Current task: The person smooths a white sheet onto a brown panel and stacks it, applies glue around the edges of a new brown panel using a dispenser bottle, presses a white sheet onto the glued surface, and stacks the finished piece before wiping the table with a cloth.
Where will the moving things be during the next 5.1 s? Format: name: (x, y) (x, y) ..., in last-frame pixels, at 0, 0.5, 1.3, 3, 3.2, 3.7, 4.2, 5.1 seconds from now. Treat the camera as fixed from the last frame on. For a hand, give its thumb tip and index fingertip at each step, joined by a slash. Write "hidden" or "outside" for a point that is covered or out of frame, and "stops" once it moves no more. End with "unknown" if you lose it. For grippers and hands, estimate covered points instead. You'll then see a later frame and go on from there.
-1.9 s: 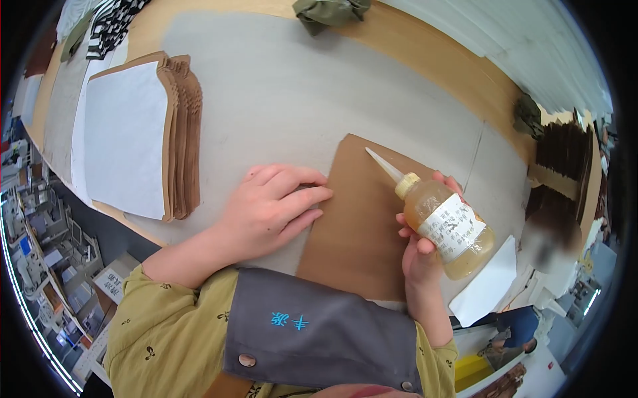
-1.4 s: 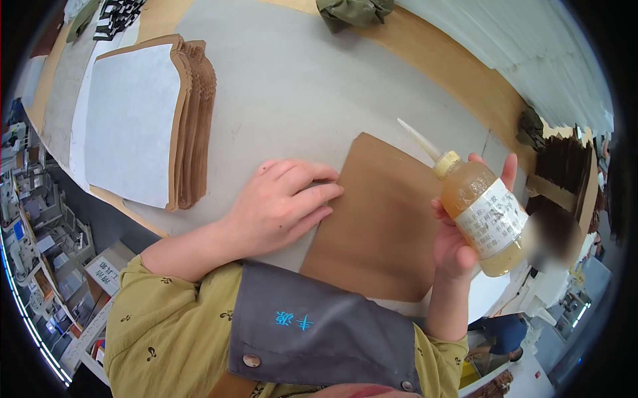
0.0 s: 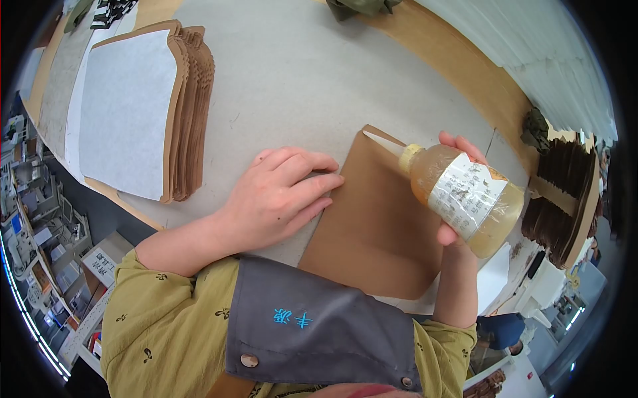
glue bottle with nozzle: (461, 193) (467, 179) (458, 189) (422, 241) (401, 260) (439, 285) (528, 249) (518, 246)
right hand: (437, 246)/(463, 133) (459, 220)/(463, 128) (457, 233)/(450, 138) (423, 287)/(409, 192) (400, 307)/(393, 210) (461, 324)/(431, 240) (531, 280)/(525, 218) (516, 275)/(519, 210)

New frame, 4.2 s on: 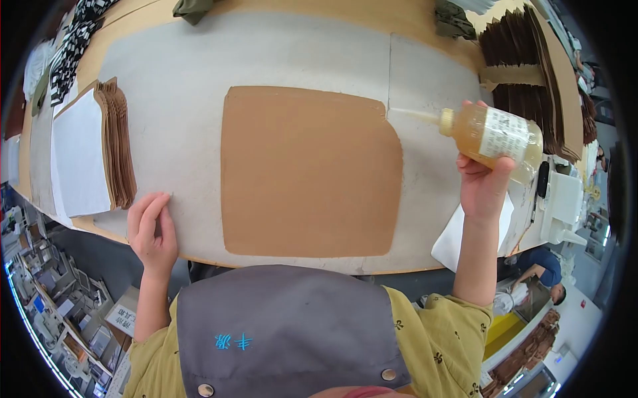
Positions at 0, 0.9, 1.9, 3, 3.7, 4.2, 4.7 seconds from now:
glue bottle with nozzle: (495, 135) (474, 134) (485, 178) (476, 219) (493, 245) (477, 159) (478, 166)
right hand: (514, 167)/(479, 107) (480, 164)/(462, 99) (488, 211)/(483, 140) (481, 254)/(466, 183) (497, 291)/(487, 200) (478, 204)/(471, 117) (477, 205)/(477, 129)

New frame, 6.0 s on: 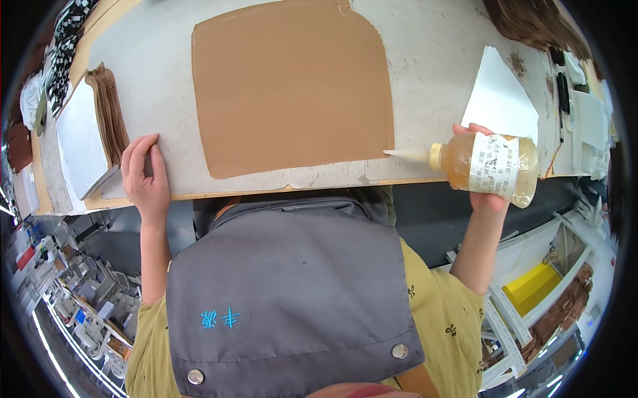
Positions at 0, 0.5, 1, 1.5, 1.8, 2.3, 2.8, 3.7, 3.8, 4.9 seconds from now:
glue bottle with nozzle: (486, 164) (469, 210) (440, 209) (397, 200) (351, 199) (349, 156) (564, 127) (555, 105) stops
white lining sheet: (500, 104) (500, 104) (500, 104) (500, 104) (500, 104) (500, 104) (500, 104) (521, 151) (521, 152) (531, 149)
left hand: (152, 148)/(153, 137) (155, 147)/(155, 138) (156, 150)/(155, 140) (157, 152)/(155, 145) (156, 154)/(153, 148) (156, 152)/(153, 143) (156, 153)/(155, 142) (374, 195)/(375, 187) (405, 216)/(415, 214) (518, 149)/(539, 107)
right hand: (488, 213)/(480, 125) (465, 248)/(472, 176) (427, 250)/(436, 169) (368, 249)/(393, 154) (316, 255)/(338, 148) (347, 224)/(316, 109) (559, 120)/(582, 121) (482, 188)/(493, 173) (486, 188)/(494, 176) (527, 169)/(526, 166)

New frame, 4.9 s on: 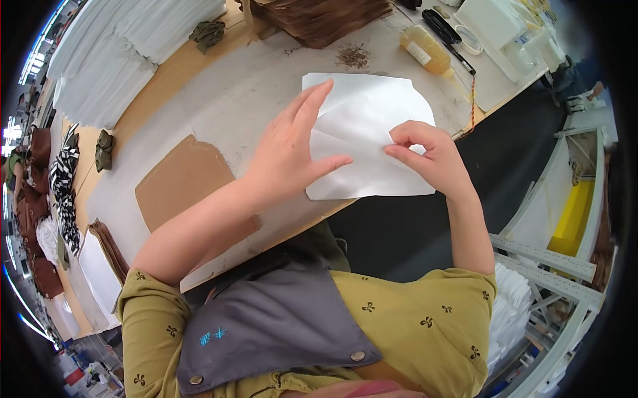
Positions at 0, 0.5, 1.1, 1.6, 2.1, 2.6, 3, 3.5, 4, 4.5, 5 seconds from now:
white lining sheet: (364, 134) (366, 149) (372, 125) (368, 123) (362, 115) (380, 63) (443, 16) (334, 184) (349, 195) (251, 215) (191, 218)
left hand: (345, 149)/(333, 94) (331, 147)/(344, 97) (308, 105)/(289, 68) (312, 112)/(297, 73) (318, 131)/(326, 112) (302, 82)/(331, 107) (306, 86)/(346, 125) (268, 121)/(305, 153) (289, 195)/(293, 182) (188, 234)/(189, 214) (145, 245)/(130, 225)
right hand: (388, 152)/(391, 148) (395, 188)/(391, 161) (425, 101)/(427, 99) (409, 102)/(423, 67) (372, 91)/(375, 87) (412, 60)/(415, 48) (484, 12)/(493, 6) (334, 218)/(330, 217) (387, 182)/(402, 148) (293, 203)/(291, 185) (203, 209)/(189, 203)

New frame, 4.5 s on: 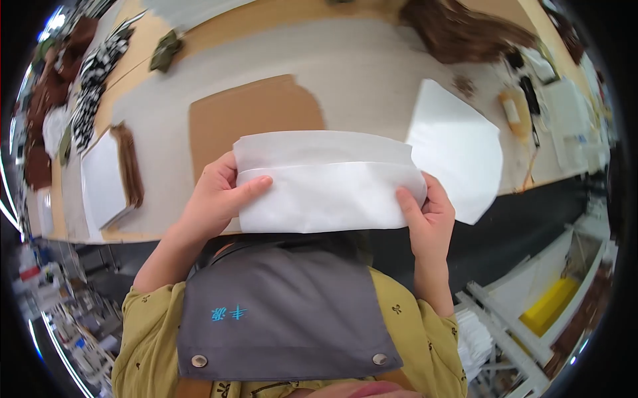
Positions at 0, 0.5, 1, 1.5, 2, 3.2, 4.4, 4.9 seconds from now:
white lining sheet: (327, 183) (222, 159) (224, 126) stops
left hand: (267, 179)/(270, 156) (185, 170)/(174, 142) (185, 132)/(187, 122) stops
right hand: (393, 192)/(396, 174) (293, 159)/(279, 145) (291, 119)/(285, 108) (297, 114)/(292, 104) (295, 113)/(289, 103) stops

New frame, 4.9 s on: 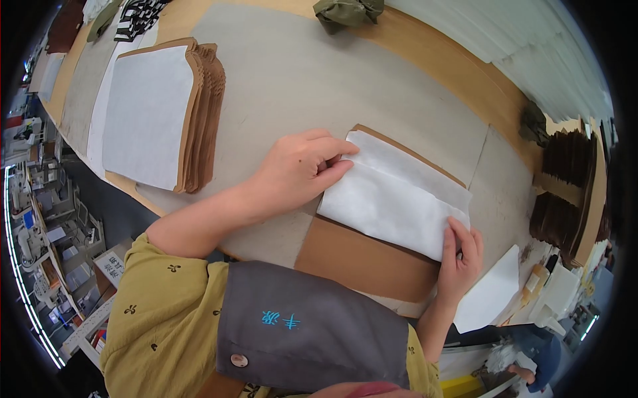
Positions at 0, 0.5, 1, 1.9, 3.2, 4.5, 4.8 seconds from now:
white lining sheet: (395, 194) (400, 196) (403, 202) (400, 198) (395, 197) (432, 224) (444, 240)
left hand: (344, 165)/(356, 152) (344, 168)/(356, 155) (344, 164)/(353, 151) (344, 170)/(357, 157) (320, 131)/(335, 142) (431, 233)/(450, 189) (429, 250)/(433, 229)
right hand: (449, 231)/(452, 222) (453, 231)/(457, 220) (454, 231)/(457, 221) (454, 232)/(457, 219) (454, 231)/(455, 220) (458, 242)/(465, 230) (458, 255)/(507, 232)

